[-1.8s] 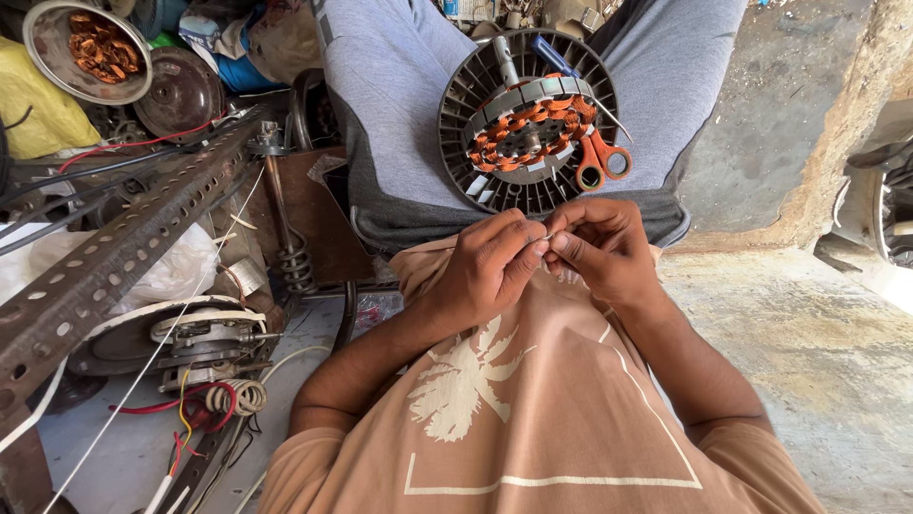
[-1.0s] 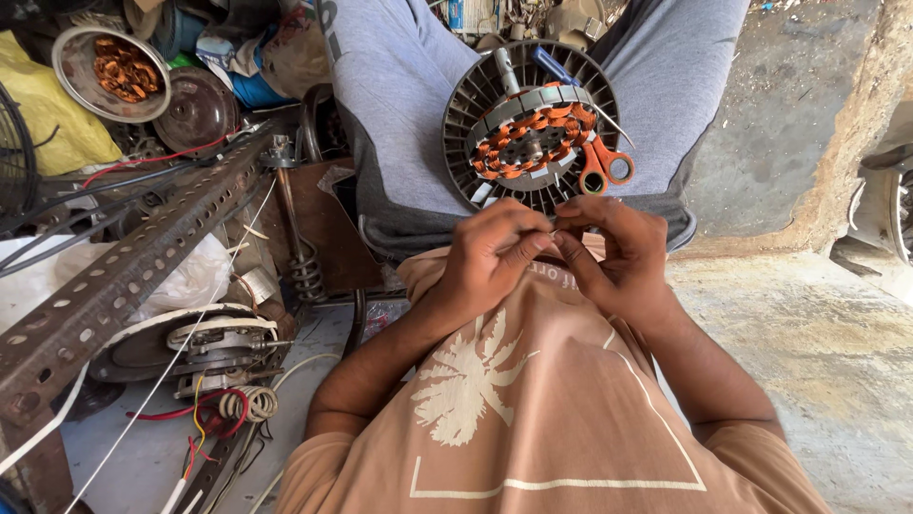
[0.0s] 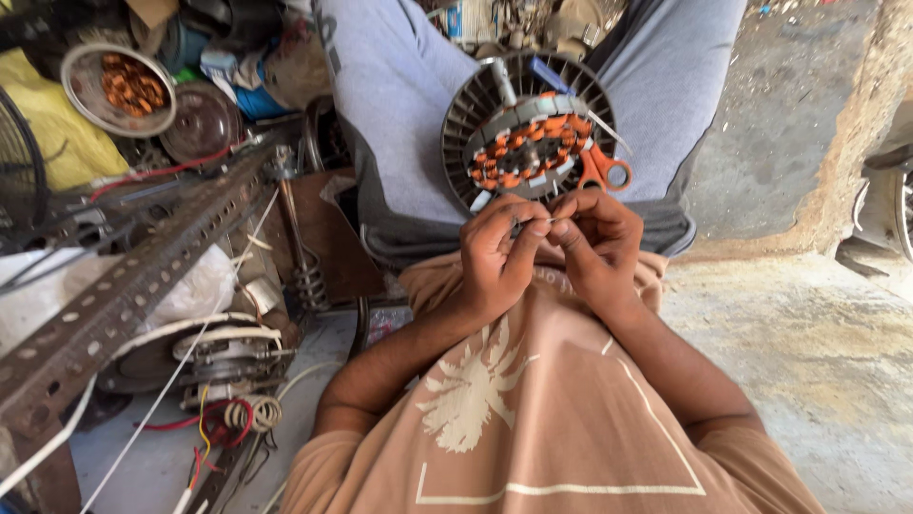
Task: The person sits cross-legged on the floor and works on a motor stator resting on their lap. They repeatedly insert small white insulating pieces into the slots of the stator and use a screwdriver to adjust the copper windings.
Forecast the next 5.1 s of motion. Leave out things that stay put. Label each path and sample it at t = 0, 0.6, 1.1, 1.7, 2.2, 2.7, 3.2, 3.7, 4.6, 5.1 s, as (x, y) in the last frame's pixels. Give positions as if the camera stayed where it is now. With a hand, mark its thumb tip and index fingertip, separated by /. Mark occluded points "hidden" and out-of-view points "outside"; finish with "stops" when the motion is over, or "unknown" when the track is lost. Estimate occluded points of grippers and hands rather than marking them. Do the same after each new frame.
motor stator with copper windings and shaft: (528, 144) (531, 135) (522, 145) (523, 144) (522, 146) (517, 141) (494, 122) (498, 105) (508, 126) (507, 121)
small white insulating piece: (551, 218) (592, 153) (532, 126) (526, 124) (520, 128) (516, 124) (519, 134) (504, 94) hidden hidden
left hand: (541, 222)/(543, 215) (533, 140)/(516, 80) (516, 149)/(510, 138) (524, 154)/(520, 133) (520, 157)/(521, 134) (512, 161)/(513, 126) (502, 130)/(471, 42) (505, 126)/(473, 40) (513, 131)/(473, 77) (511, 122)/(483, 84)
right hand: (555, 223)/(561, 216) (591, 153)/(605, 140) (543, 121)/(540, 119) (537, 119)/(535, 110) (530, 120)/(528, 117) (525, 114)/(524, 113) (526, 130)/(524, 118) (531, 126)/(546, 108) (518, 122)/(544, 117) (516, 121)/(541, 111)

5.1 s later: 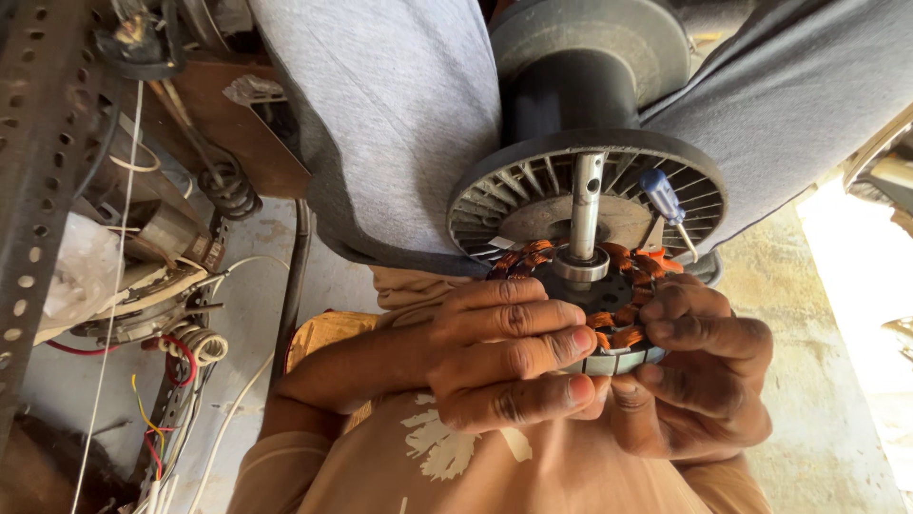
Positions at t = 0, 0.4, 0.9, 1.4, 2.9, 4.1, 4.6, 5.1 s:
motor stator with copper windings and shaft: (582, 307) (583, 327) (596, 383) (604, 397) stops
small white insulating piece: hidden hidden hidden (509, 325) (569, 410) (552, 449) (565, 432) (573, 435)
left hand: (596, 396)/(587, 385) (602, 389)/(583, 392) (527, 416)/(552, 365) (504, 319)/(500, 309) (566, 438)/(562, 425) (538, 469)/(542, 446) (561, 445)/(557, 442) (569, 454)/(565, 446)
right hand: (602, 382)/(642, 378) (615, 385)/(649, 348) (621, 425)/(639, 413) (556, 373)/(562, 377) (593, 394)/(584, 378) (552, 429)/(559, 434) (569, 420)/(576, 417) (589, 431)/(585, 417)

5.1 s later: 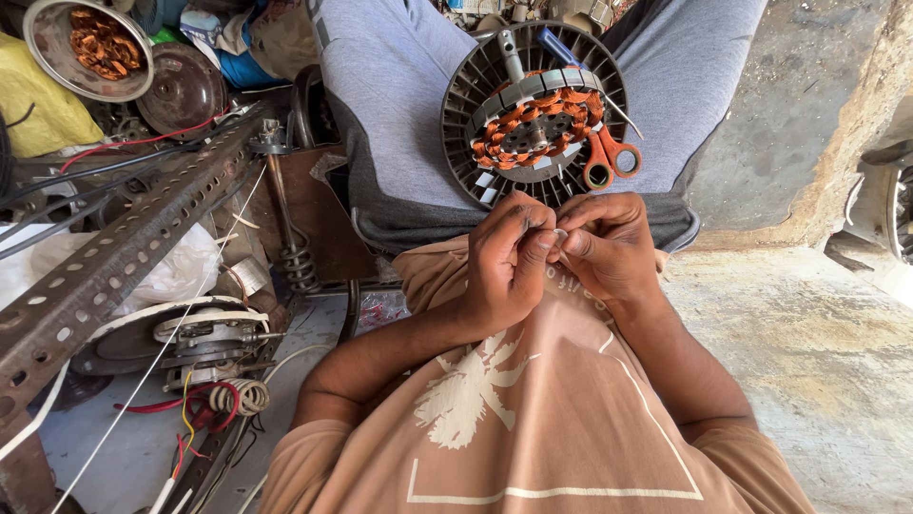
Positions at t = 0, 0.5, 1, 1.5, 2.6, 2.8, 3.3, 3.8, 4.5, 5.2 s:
motor stator with copper windings and shaft: (535, 123) (535, 123) (520, 88) (528, 106) (527, 105) (528, 104) (525, 108) (504, 70) (502, 86) (512, 106)
small white insulating piece: (556, 230) (550, 212) (574, 129) (555, 90) (540, 84) (541, 86) (534, 86) (531, 85) (528, 96) (529, 99)
left hand: (549, 226)/(550, 235) (544, 210)/(544, 214) (531, 126)/(522, 104) (536, 126)/(535, 107) (539, 134)/(538, 104) (539, 132)/(535, 102) (534, 132)/(534, 104) (515, 85)/outside (517, 100)/(508, 14) (521, 113)/(523, 60)
right hand: (577, 238)/(568, 225) (561, 213)/(561, 208) (585, 118)/(589, 117) (566, 85)/(570, 78) (555, 85)/(556, 66) (556, 84)/(555, 69) (544, 82)/(544, 75) (552, 88)/(535, 73) (538, 97)/(533, 81) (536, 98)/(531, 87)

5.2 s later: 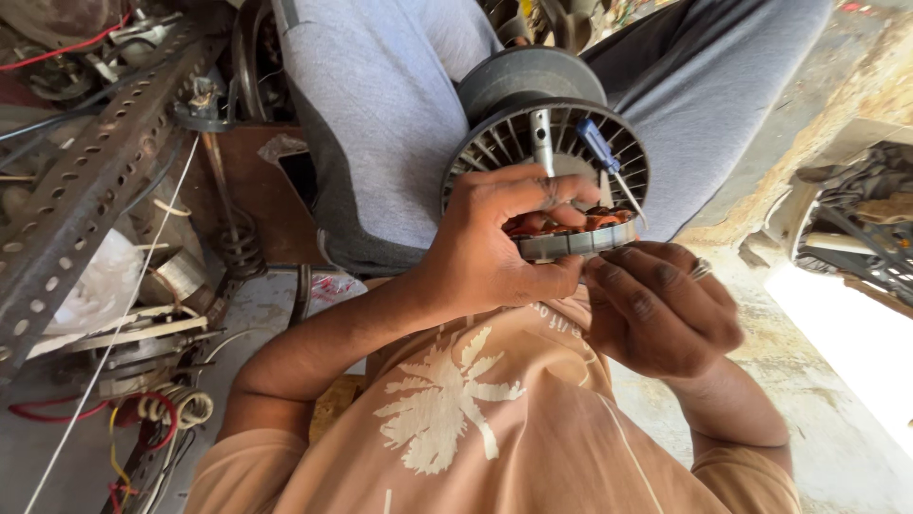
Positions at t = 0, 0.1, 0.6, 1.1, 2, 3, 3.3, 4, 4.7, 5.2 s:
motor stator with copper windings and shaft: (558, 236) (553, 235) (557, 233) (561, 231) (562, 227) (562, 226) (573, 220) stops
small white insulating piece: (586, 258) (585, 257) (590, 253) (598, 248) hidden hidden (606, 245) (607, 240) (650, 233) (616, 249)
left hand: (570, 259)/(586, 196) (579, 250)/(601, 182) (573, 251)/(594, 202) (581, 250)/(575, 214) (573, 258)/(576, 220) (565, 247)/(575, 215) (593, 256)/(575, 215) (580, 236)/(574, 212) (588, 236)/(581, 209) (584, 239)/(594, 197)
right hand: (593, 253)/(595, 253) (596, 253)/(594, 253) (603, 251)/(595, 249) (609, 252)/(600, 248) (553, 293)/(552, 251) (605, 255)/(604, 249) (613, 263)/(633, 230) (630, 270)/(624, 290) (658, 238)/(665, 241) (629, 240)/(635, 246)

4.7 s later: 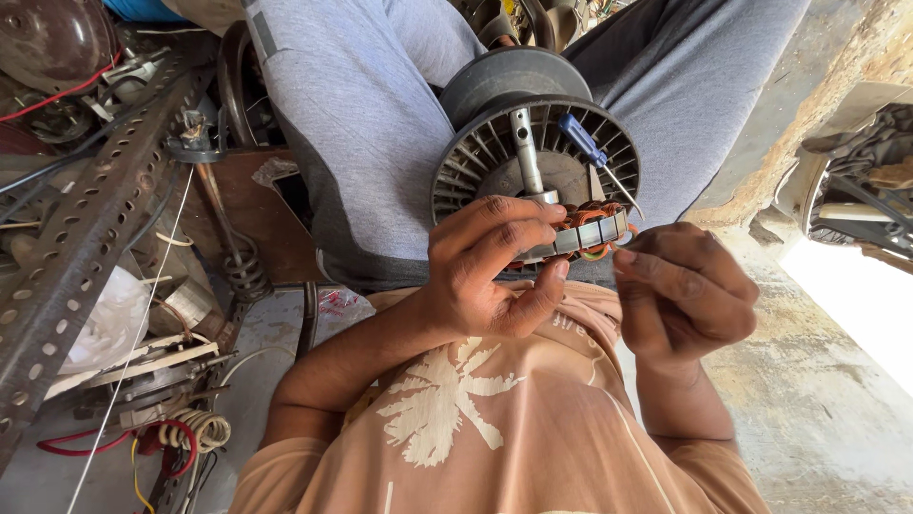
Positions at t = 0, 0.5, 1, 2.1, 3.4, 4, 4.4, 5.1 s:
small white insulating piece: (616, 248) (586, 266) (580, 267) hidden hidden hidden hidden hidden
small white insulating piece: hidden hidden hidden hidden hidden hidden (499, 299) (561, 337)
left hand: (556, 258)/(546, 234) (553, 262)/(557, 222) (557, 268)/(553, 244) (550, 276)/(542, 245) (487, 267)/(498, 226) (482, 258)/(471, 242) (493, 303)/(486, 299) (560, 356)/(553, 347)
right hand: (625, 253)/(631, 256) (598, 257)/(603, 262) (593, 249)/(597, 259) (572, 250)/(584, 263) (604, 279)/(599, 244) (622, 309)/(625, 300) (564, 329)/(574, 312) (572, 333)/(566, 323)

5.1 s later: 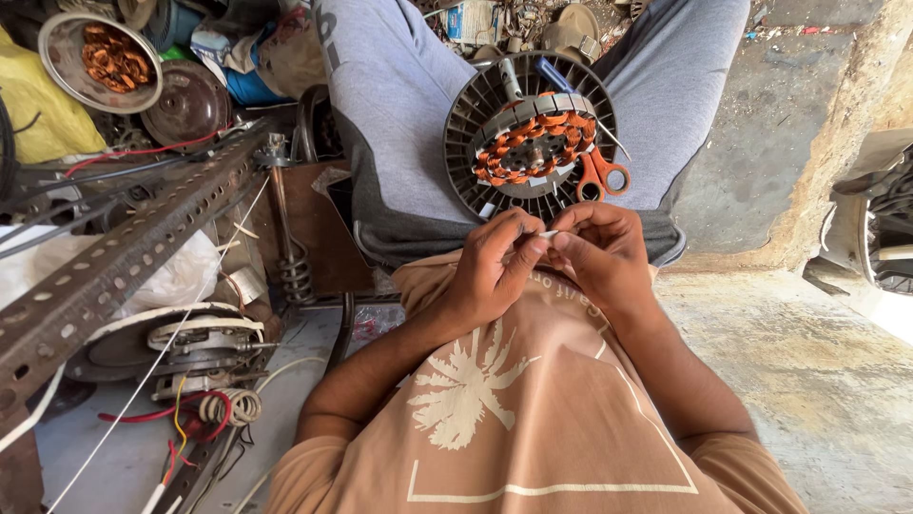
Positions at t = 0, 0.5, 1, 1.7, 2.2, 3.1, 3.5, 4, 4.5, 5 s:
small white insulating piece: (548, 234) (552, 244) (557, 256) (551, 247) (557, 243) (553, 239) (550, 232) (548, 193) (541, 131) (573, 115)
left hand: (543, 237)/(538, 235) (550, 245)/(542, 245) (550, 255)/(545, 251) (545, 247)/(547, 245) (549, 245)/(542, 242) (544, 238)/(543, 239) (547, 235)/(543, 232) (550, 232)/(537, 183) (513, 158)/(511, 141) (551, 251)/(553, 214)
right hand: (561, 239)/(556, 233) (569, 246)/(564, 241) (569, 257)/(564, 251) (549, 256)/(554, 242) (563, 245)/(572, 231) (563, 248)/(558, 235) (559, 235)/(558, 228) (554, 193)/(560, 180) (547, 125)/(554, 118) (575, 99)/(582, 103)

